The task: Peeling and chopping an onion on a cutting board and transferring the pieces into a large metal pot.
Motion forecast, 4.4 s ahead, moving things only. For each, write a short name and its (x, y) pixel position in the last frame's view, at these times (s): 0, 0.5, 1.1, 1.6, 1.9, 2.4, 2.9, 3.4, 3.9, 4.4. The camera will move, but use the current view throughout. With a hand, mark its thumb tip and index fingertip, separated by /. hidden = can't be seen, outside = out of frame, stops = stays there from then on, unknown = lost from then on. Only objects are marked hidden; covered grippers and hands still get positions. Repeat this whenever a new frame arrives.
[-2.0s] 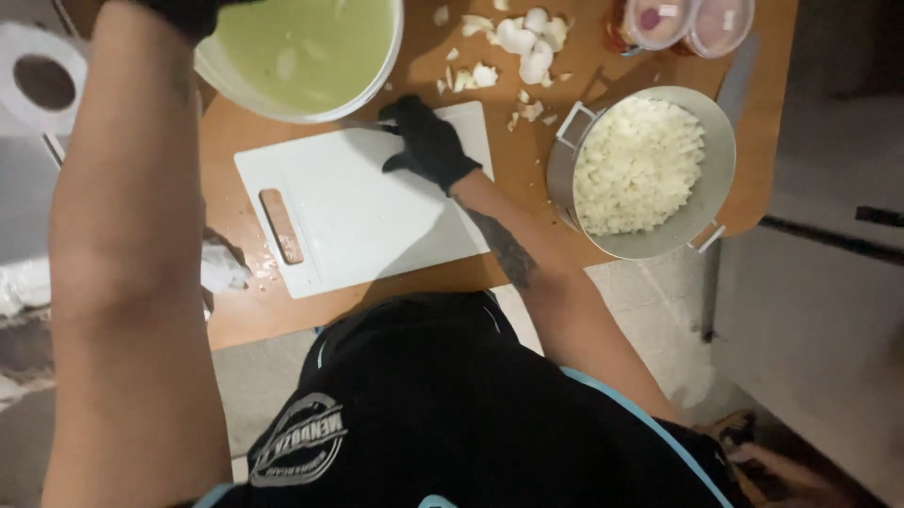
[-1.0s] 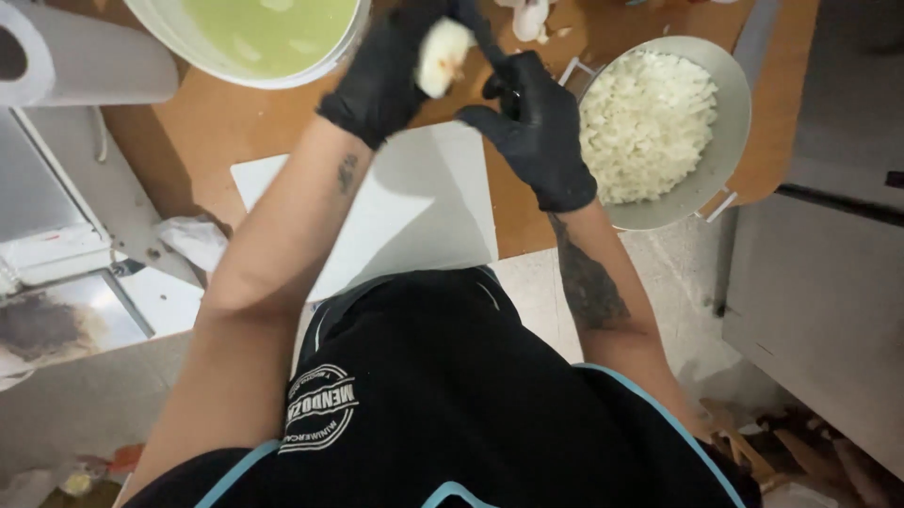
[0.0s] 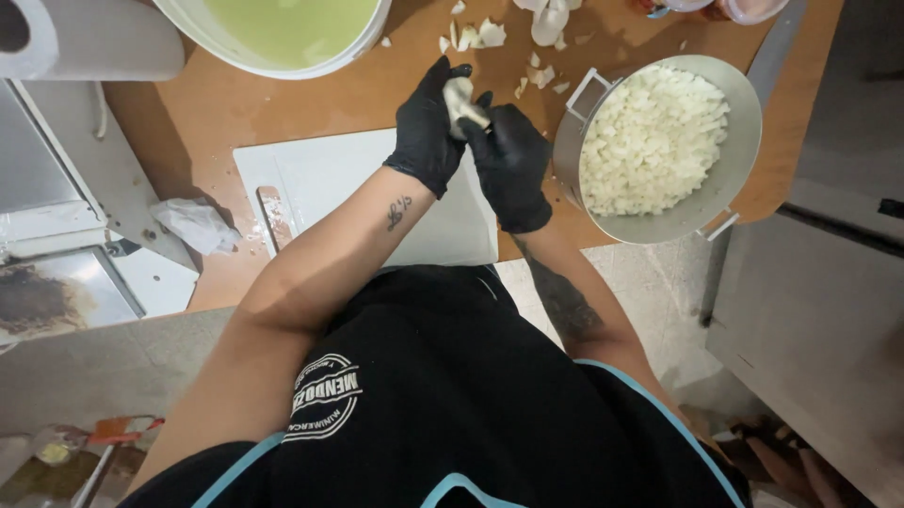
kitchen knife with black handle: (477, 116) (557, 59) (429, 191) (404, 191) (402, 206) (391, 209) (391, 211) (385, 210) (383, 222) (385, 222)
white onion half: (460, 103) (427, 121) (398, 210) (397, 202) (363, 206) (365, 206) (366, 209) (362, 214) hidden hidden
left hand: (447, 63)/(459, 62) (420, 111)/(421, 85) (353, 212)/(352, 199) (406, 222)/(391, 188) (365, 225)/(337, 234) (367, 231)/(377, 217) (369, 230)/(373, 218) (367, 198)/(365, 178) (353, 181)/(343, 148) (354, 188)/(339, 145)
right hand: (468, 119)/(486, 127) (526, 80)/(505, 88) (449, 216)/(438, 194) (406, 227)/(403, 209) (412, 237)/(416, 202) (410, 230)/(425, 230) (413, 236)/(422, 217) (399, 229)/(406, 209) (397, 236)/(395, 227) (391, 227)/(396, 207)

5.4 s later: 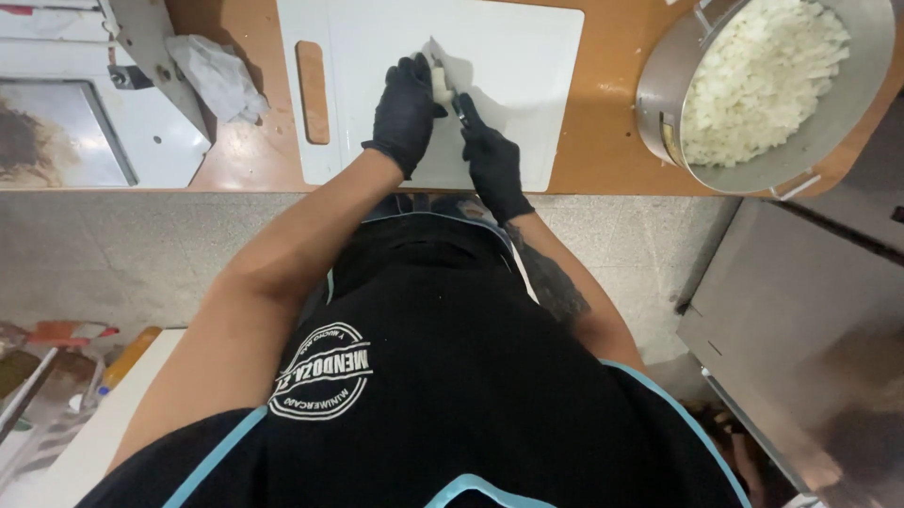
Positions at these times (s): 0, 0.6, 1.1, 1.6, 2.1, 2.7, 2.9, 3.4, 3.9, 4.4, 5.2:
kitchen knife with black handle: (453, 92) (450, 132) (428, 156) (482, 103) (472, 106) (468, 119) (462, 104) (457, 106) (457, 103) (457, 107) (459, 122)
left hand: (439, 104)/(427, 69) (435, 99)/(424, 59) (442, 103)/(414, 46) (449, 117)/(431, 68) (446, 117)/(425, 61) (436, 103)/(425, 61) (442, 107)/(427, 61) (435, 103)/(426, 62) (433, 100)/(429, 63) (431, 99)/(427, 61) (421, 99)/(425, 61)
right hand: (468, 137)/(463, 118) (458, 149)/(460, 132) (440, 178)/(436, 153) (490, 151)/(493, 113) (488, 163)/(476, 119) (486, 191)/(478, 132) (476, 168)/(469, 115) (460, 170)/(464, 116) (460, 171)/(465, 120) (457, 175)/(462, 121) (467, 192)/(465, 139)

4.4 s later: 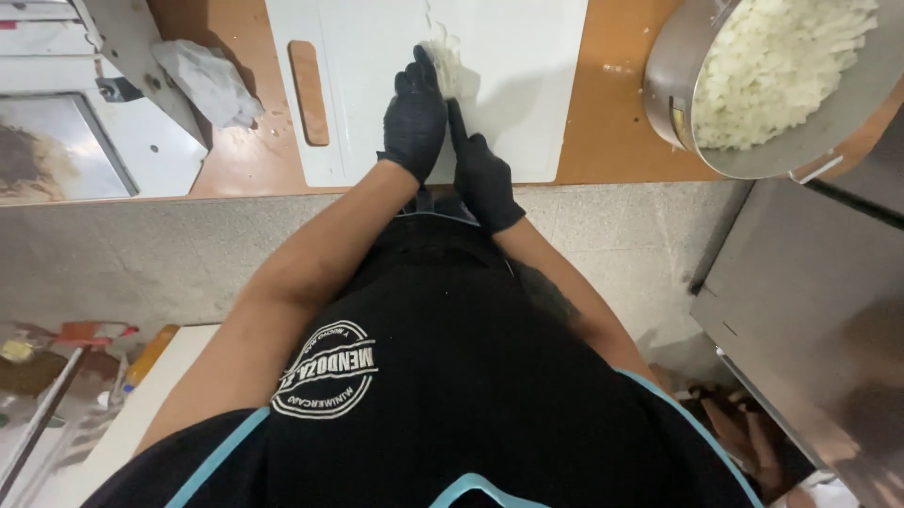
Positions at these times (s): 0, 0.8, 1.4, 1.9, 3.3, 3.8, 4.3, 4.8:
kitchen knife with black handle: (449, 96) (452, 112) (438, 100) (435, 94) (440, 120) (444, 113) (437, 117) (437, 126)
left hand: (422, 88)/(415, 49) (412, 89)/(413, 49) (421, 88)/(403, 47) (409, 88)/(399, 47) (402, 78)/(401, 46) (403, 80)/(397, 47) (405, 89)/(401, 55) (401, 83)/(397, 55)
right hand: (453, 167)/(455, 111) (464, 184)/(459, 130) (452, 162)/(445, 111) (454, 159)/(441, 109) (438, 191)/(450, 127) (433, 194)/(451, 123) (440, 201)/(445, 128) (416, 195)/(446, 125)

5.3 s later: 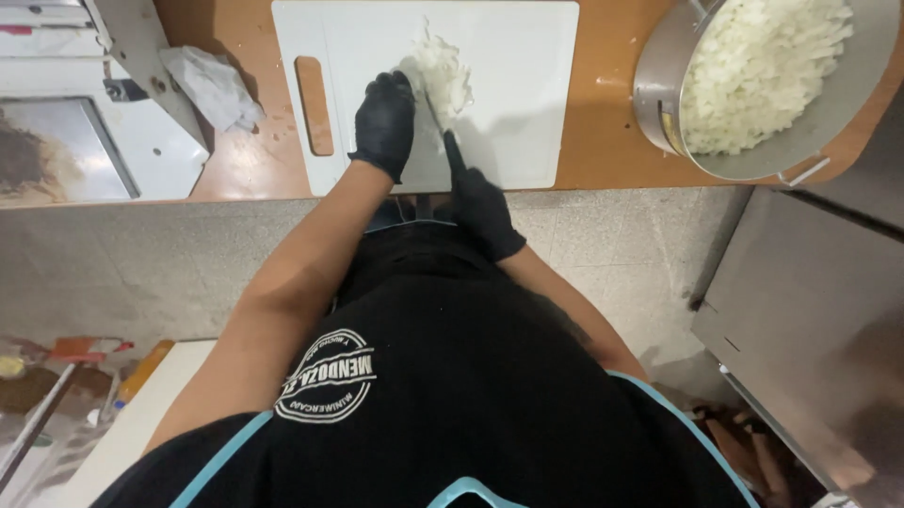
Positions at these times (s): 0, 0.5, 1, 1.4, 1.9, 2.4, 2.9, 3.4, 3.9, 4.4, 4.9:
kitchen knife with black handle: (441, 124) (427, 109) (460, 128) (450, 136) (454, 143) (451, 127) (464, 115) (431, 130) (431, 114) (462, 115) (494, 114)
white onion half: (439, 76) (438, 76) (436, 85) (438, 85) (440, 89) (437, 93) (437, 96) (437, 96) (437, 96) (438, 94) (447, 98)
left hand: (387, 92)/(394, 74) (389, 90)/(391, 74) (390, 119)/(389, 68) (444, 138)/(442, 122) (437, 135)/(439, 123) (401, 56)/(422, 19) (399, 127)/(394, 80) (410, 122)/(410, 123) (385, 97)/(396, 89) (397, 53)/(406, 30) (415, 90)/(430, 72)
right hand: (433, 198)/(446, 134) (422, 183)/(435, 117) (469, 189)/(463, 139) (463, 194)/(452, 152) (459, 210)/(458, 163) (477, 181)/(456, 133) (487, 168)/(467, 125) (449, 185)/(433, 137) (459, 173)/(437, 127) (473, 180)/(457, 136) (503, 180)/(495, 131)

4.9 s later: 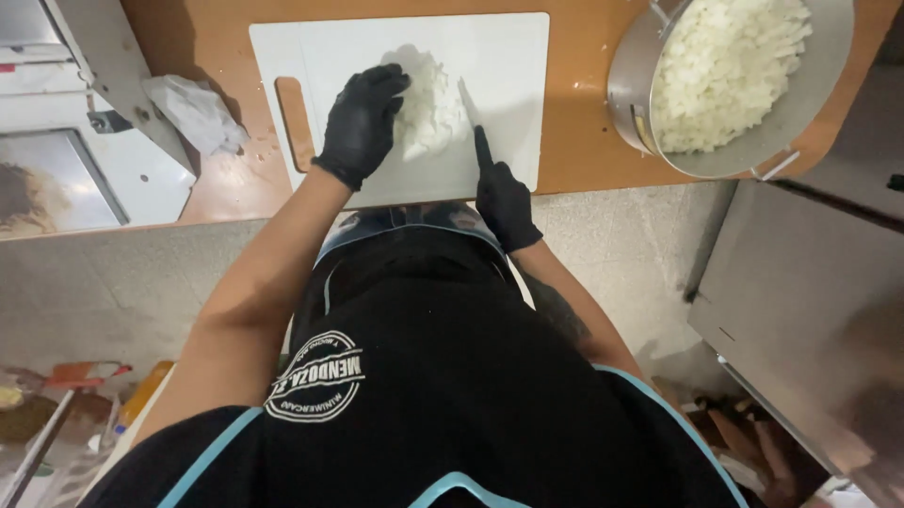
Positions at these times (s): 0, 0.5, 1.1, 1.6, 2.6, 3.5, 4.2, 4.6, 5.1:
kitchen knife with black handle: (475, 121) (507, 133) (491, 178) (553, 95) (581, 37) (655, 69) (586, 84) (622, 78) (612, 59)
white onion half: (427, 109) (449, 105) (430, 99) stops
white onion half: hidden hidden hidden hidden hidden (563, 72) (549, 87) (552, 97) (543, 97)
left hand: (395, 102)/(408, 84) (435, 146)/(467, 115) (433, 203)/(466, 141) outside outside (570, 90)/(576, 29) (547, 102)/(575, 47) (563, 119)/(574, 58) (546, 107)/(555, 53)
right hand: (489, 186)/(477, 139) (486, 172)/(503, 140) (492, 177)/(489, 195) (578, 131)/(558, 134) (590, 91)/(577, 77) (594, 111)/(613, 88) (583, 114)/(591, 96) (589, 120)/(584, 114) (574, 114)/(576, 68)

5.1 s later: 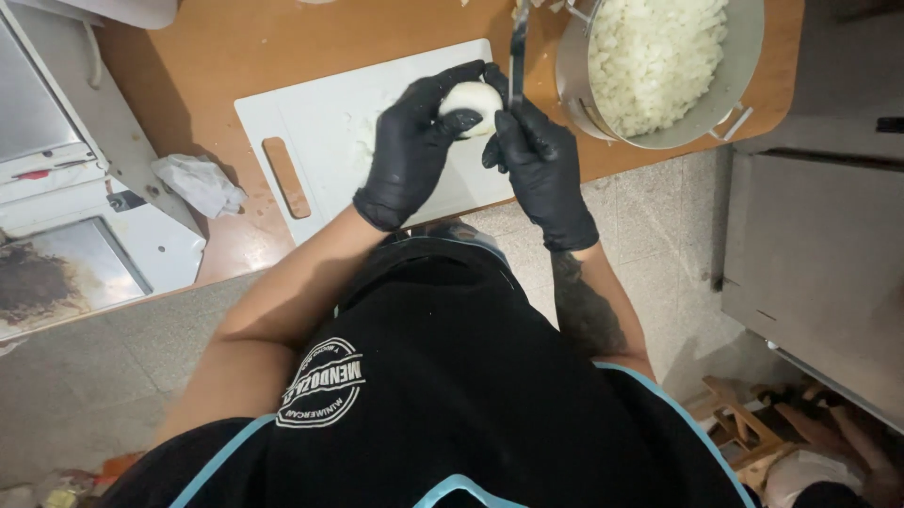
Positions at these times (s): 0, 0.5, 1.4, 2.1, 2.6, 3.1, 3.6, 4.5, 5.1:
kitchen knife with black handle: (517, 63) (506, 75) (485, 110) (496, 61) (499, 40) (491, 35) outside (473, 71) (370, 204)
white onion half: (470, 107) (464, 121) (454, 117) (468, 103) (468, 86) (464, 79) (430, 43) (325, 110) (328, 205)
left hand: (475, 114)/(470, 69) (472, 126)/(480, 93) (472, 128)/(471, 83) (481, 117)/(471, 38) (486, 95)/(472, 8) (482, 82)/(476, 6) (410, 31)/outside (291, 69)/(344, 88) (358, 222)/(314, 186)
right hand: (498, 115)/(491, 78) (496, 126)/(478, 109) (491, 125)/(473, 104) (483, 112)/(468, 80) (484, 95)/(470, 61) (479, 83)/(465, 55) (498, 37)/(485, 20) (480, 116)/(476, 82) (392, 237)/(394, 221)

